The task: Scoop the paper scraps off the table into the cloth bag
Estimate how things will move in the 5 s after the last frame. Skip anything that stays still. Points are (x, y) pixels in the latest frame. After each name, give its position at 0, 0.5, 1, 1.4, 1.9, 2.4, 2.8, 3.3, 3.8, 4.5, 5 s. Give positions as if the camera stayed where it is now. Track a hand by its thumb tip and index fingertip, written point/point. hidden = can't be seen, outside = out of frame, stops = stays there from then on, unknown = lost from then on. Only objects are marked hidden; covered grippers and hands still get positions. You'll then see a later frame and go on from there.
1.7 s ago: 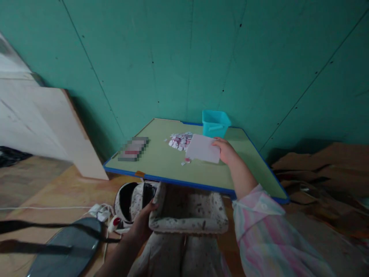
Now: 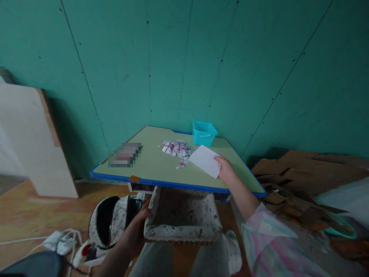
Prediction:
white plastic scraper card: (205, 161) (199, 168) (198, 164) (196, 152) (198, 154) (196, 156) (197, 155) (195, 155) (196, 154) (189, 152) (191, 153)
right hand: (216, 157)/(217, 154) (208, 163)/(209, 159) (207, 160)/(208, 155) (203, 146)/(203, 144) (204, 149)/(204, 146) (201, 151)/(201, 147) (203, 149)/(203, 147) (201, 150)/(200, 146) (204, 149)/(203, 146) (198, 150)/(198, 146) (198, 150)/(197, 146)

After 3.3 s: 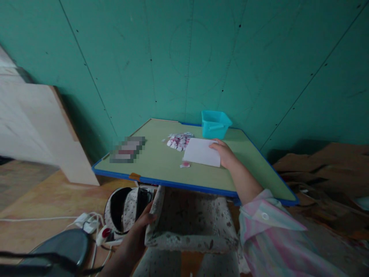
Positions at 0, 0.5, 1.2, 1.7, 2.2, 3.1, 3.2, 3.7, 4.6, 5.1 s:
white plastic scraper card: (202, 152) (205, 151) (195, 149) (198, 150) (201, 150) (204, 152) (203, 152) (203, 153) (193, 160) (191, 168)
floral cloth-lined basket: (191, 221) (192, 221) (192, 223) (192, 222) (192, 223) (192, 223) (192, 223) (192, 223) (181, 219) (185, 222)
left hand: (156, 215)/(160, 198) (157, 215)/(161, 198) (156, 217)/(161, 199) (157, 216)/(162, 200) (157, 217)/(161, 200) (157, 218)/(163, 201) (157, 218)/(163, 201) (157, 218)/(162, 201) (148, 219)/(154, 204) (151, 221)/(159, 207)
right hand: (210, 146)/(210, 142) (214, 145)/(213, 142) (207, 147)/(206, 141) (207, 146)/(206, 142) (210, 145)/(209, 140) (211, 145)/(211, 141) (211, 146)/(210, 141) (211, 146)/(210, 141) (203, 156)/(201, 150) (200, 162)/(198, 156)

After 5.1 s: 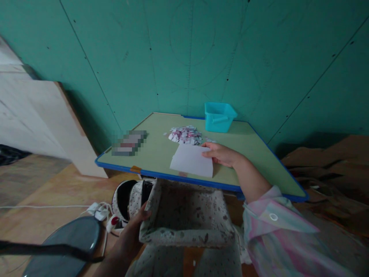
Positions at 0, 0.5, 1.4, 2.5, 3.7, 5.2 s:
white plastic scraper card: (192, 161) (192, 164) (194, 147) (203, 149) (197, 153) (186, 162)
right hand: (202, 155)/(200, 149) (202, 158)/(199, 151) (203, 140)/(203, 137) (211, 139)/(211, 138) (204, 144)/(204, 142) (196, 158)/(193, 152)

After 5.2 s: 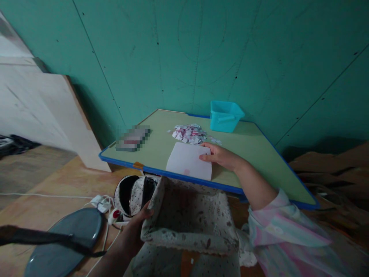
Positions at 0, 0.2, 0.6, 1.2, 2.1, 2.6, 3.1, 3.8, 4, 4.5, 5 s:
white plastic scraper card: (189, 161) (189, 160) (201, 140) (200, 142) (198, 146) (194, 155) (193, 154) (210, 141) (211, 142) (201, 148) (195, 153)
floral cloth-lined basket: (190, 216) (190, 216) (189, 217) (188, 218) (188, 218) (178, 211) (179, 212) (180, 213) (180, 213) (181, 213) (184, 215)
left hand: (156, 211)/(163, 197) (155, 212)/(163, 201) (155, 212)/(162, 196) (156, 213)/(161, 200) (155, 214)/(162, 201) (146, 211)/(153, 197) unknown
right hand: (200, 158)/(197, 151) (201, 159)/(195, 153) (210, 139)/(209, 135) (207, 141)/(208, 139) (206, 142)/(206, 140) (204, 152)/(202, 148) (206, 151)/(202, 145) (218, 137)/(219, 134) (220, 136)/(221, 133) (209, 145)/(208, 139) (204, 150)/(202, 144)

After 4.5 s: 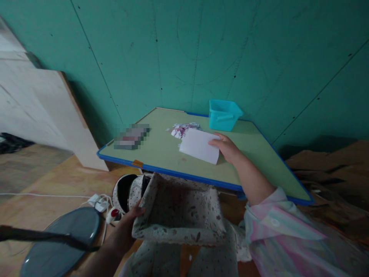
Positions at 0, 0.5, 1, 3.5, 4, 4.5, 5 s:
white plastic scraper card: (199, 146) (194, 151) (190, 156) (216, 135) (206, 141) (197, 156) (195, 157)
floral cloth-lined basket: (180, 210) (182, 212) (184, 213) (195, 216) (190, 214) (185, 213) (188, 216)
left hand: (146, 209)/(154, 200) (150, 210)/(157, 195) (151, 210)/(158, 194) (162, 225)/(163, 202) unknown
right hand: (207, 143)/(207, 138) (202, 148)/(200, 143) (200, 153)/(196, 147) (225, 130)/(224, 128) (215, 139)/(213, 136) (208, 151)/(204, 147) (205, 154)/(201, 150)

